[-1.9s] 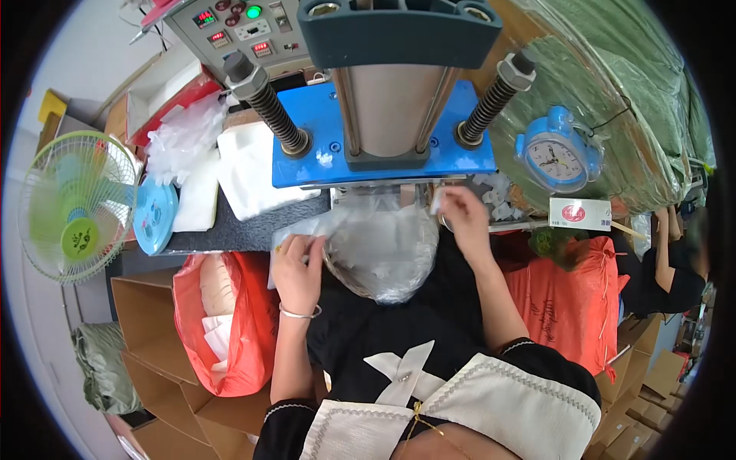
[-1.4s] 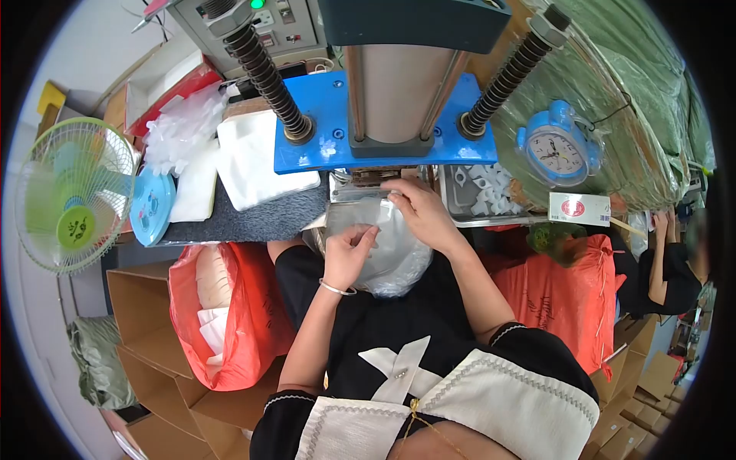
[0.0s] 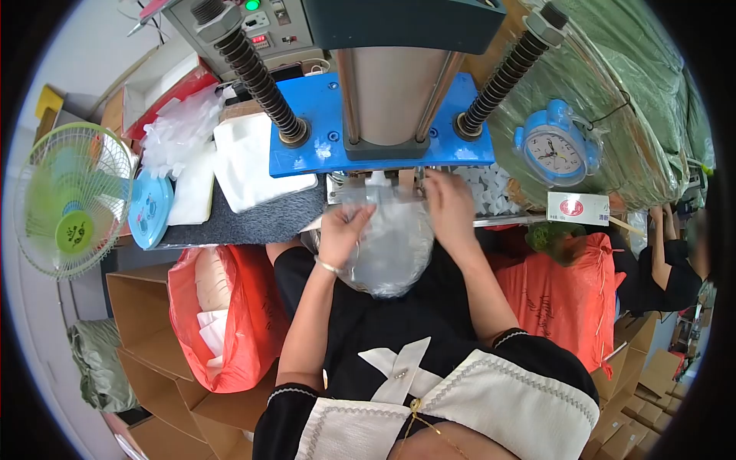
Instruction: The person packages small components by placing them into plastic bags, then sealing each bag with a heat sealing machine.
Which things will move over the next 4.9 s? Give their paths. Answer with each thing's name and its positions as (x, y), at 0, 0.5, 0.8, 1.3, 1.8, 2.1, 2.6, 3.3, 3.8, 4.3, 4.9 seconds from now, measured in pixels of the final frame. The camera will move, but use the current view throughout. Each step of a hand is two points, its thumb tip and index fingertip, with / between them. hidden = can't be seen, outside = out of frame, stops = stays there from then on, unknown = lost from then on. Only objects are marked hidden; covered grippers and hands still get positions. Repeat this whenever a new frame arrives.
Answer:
clear plastic pouch: hidden (283, 205) (348, 229) (380, 224) (378, 207) (378, 207) hidden hidden hidden hidden hidden
clear plastic pouch: hidden hidden hidden hidden hidden (308, 225) (378, 227) (379, 216) (376, 206) hidden hidden
clear plastic pouch: hidden hidden hidden hidden hidden hidden hidden hidden hidden (367, 223) (382, 212)
white plastic spout: hidden hidden (414, 198) (389, 192) hidden hidden hidden hidden hidden hidden hidden
white plastic spout: hidden hidden hidden hidden hidden (437, 190) (391, 196) (389, 187) hidden hidden hidden
white plastic spout: hidden hidden hidden hidden hidden hidden hidden hidden hidden (405, 195) (378, 178)
left hand: (371, 209)/(371, 214) (326, 218)/(301, 198) (348, 244)/(337, 244) (371, 227)/(373, 231) (316, 193)/(281, 172) (313, 238)/(311, 241) (376, 229)/(375, 232) (374, 222)/(375, 226) (318, 190)/(282, 172) (365, 236)/(354, 235) (376, 202)/(376, 210)
right hand: (425, 186)/(425, 175) (455, 183)/(457, 169) (423, 204)/(417, 184) (403, 197)/(397, 185) (453, 167)/(456, 157) (443, 195)/(442, 181) (398, 194)/(392, 184) (403, 190)/(404, 178) (454, 161)/(453, 157) (412, 197)/(413, 181) (427, 172)/(428, 164)

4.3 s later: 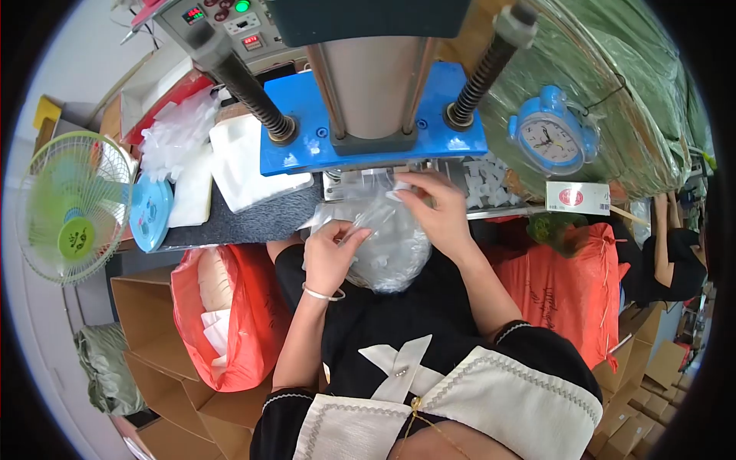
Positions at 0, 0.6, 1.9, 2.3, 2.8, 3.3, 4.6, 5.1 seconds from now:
clear plastic pouch: (362, 219) (378, 207) hidden hidden hidden hidden hidden hidden
clear plastic pouch: hidden hidden hidden hidden (365, 218) (376, 206) hidden hidden
white plastic spout: (399, 189) (374, 173) hidden hidden hidden hidden hidden hidden
left hand: (361, 231)/(351, 231) (372, 197)/(372, 205) (366, 192)/(365, 205) (317, 197)/(284, 176) (365, 234)/(355, 233) (367, 191)/(365, 200) (373, 245)/(368, 249) (368, 233)/(371, 233)
right hand: (406, 191)/(407, 174) (422, 165)/(423, 156) (436, 163)/(440, 151) (452, 162)/(449, 148) (403, 200)/(389, 196) (456, 169)/(452, 160) (395, 202)/(389, 203) (400, 186)/(396, 177)

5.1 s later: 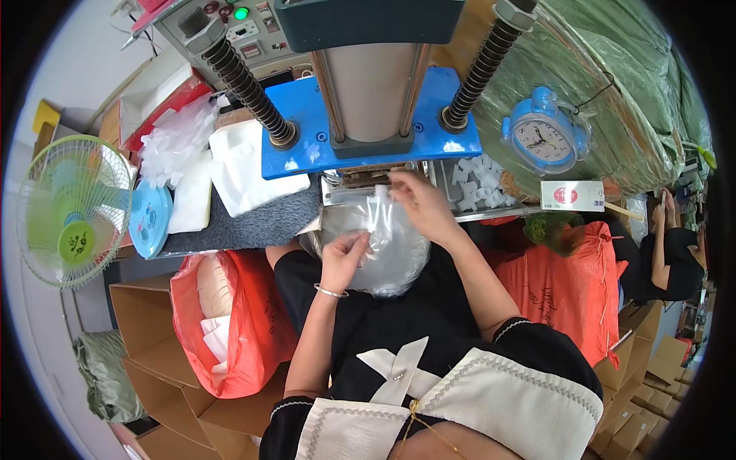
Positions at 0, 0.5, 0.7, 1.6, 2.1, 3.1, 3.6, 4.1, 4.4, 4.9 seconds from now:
clear plastic pouch: (375, 223) (374, 207) (374, 207) hidden hidden hidden hidden hidden hidden hidden
clear plastic pouch: hidden hidden (286, 216) (363, 234) (364, 235) (374, 206) (374, 206) hidden hidden hidden
clear plastic pouch: hidden hidden hidden hidden hidden hidden (307, 224) (373, 225) (376, 211) (374, 207)
white plastic spout: hidden hidden hidden hidden hidden hidden (443, 181) (381, 195) hidden hidden
left hand: (366, 236)/(370, 236) (316, 188)/(281, 172) (327, 230)/(312, 218) (382, 226)/(379, 223) (371, 227)/(369, 224) (353, 197)/(332, 193) (313, 236)/(306, 240) (371, 226)/(371, 230) (366, 200)/(366, 209) (329, 230)/(306, 212)
right hand: (398, 190)/(393, 181) (446, 171)/(446, 162) (448, 169)/(455, 164) (377, 202)/(384, 197) (381, 208)/(375, 197) (455, 170)/(453, 156) (446, 186)/(444, 174) (391, 191)/(383, 181) (451, 169)/(448, 162) (462, 172)/(462, 166)

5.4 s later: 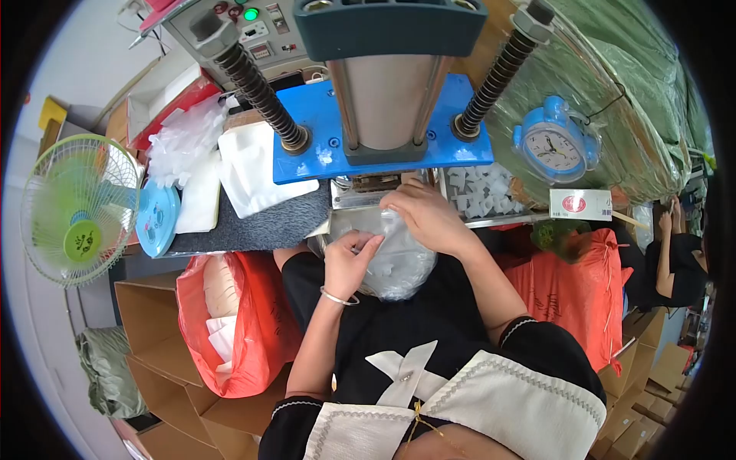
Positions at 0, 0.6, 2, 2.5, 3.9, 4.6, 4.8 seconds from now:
clear plastic pouch: (374, 230) (382, 209) hidden hidden hidden hidden hidden
clear plastic pouch: hidden hidden (284, 203) (365, 230) (376, 197) hidden hidden
clear plastic pouch: hidden hidden hidden hidden (366, 228) (382, 215) (381, 212)
left hand: (380, 238)/(374, 237) (336, 193)/(304, 178) (333, 212)/(294, 192) (371, 244)/(361, 245) (361, 245)/(349, 246) (377, 207)/(374, 217) (323, 196)/(286, 181)
right hand: (400, 212)/(388, 206) (455, 182)/(456, 173) (456, 179)/(453, 166) (432, 201)/(427, 182) (411, 202)/(408, 198) (461, 174)/(458, 162) (456, 174)/(455, 161)

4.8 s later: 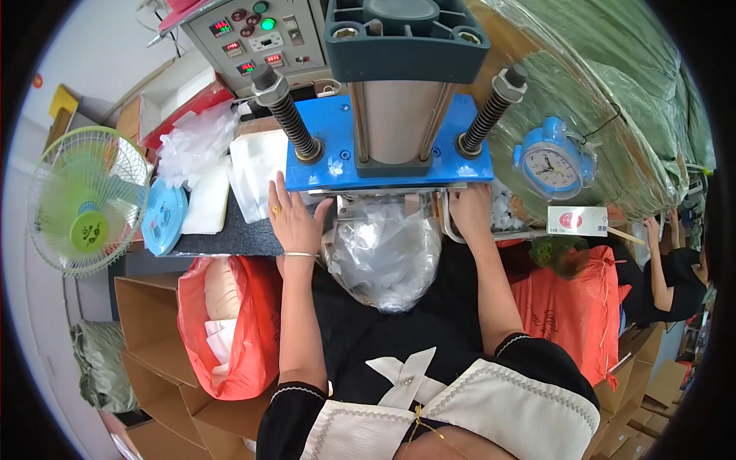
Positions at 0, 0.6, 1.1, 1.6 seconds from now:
clear plastic pouch: hidden (379, 238) (387, 228) (387, 225)
left hand: (329, 206)/(294, 190) (377, 250)/(370, 252) (376, 223)/(362, 227) (326, 249)/(322, 251)
right hand: (458, 190)/(458, 178) (403, 211)/(394, 201) (452, 192)/(451, 182) (447, 206)/(441, 201)

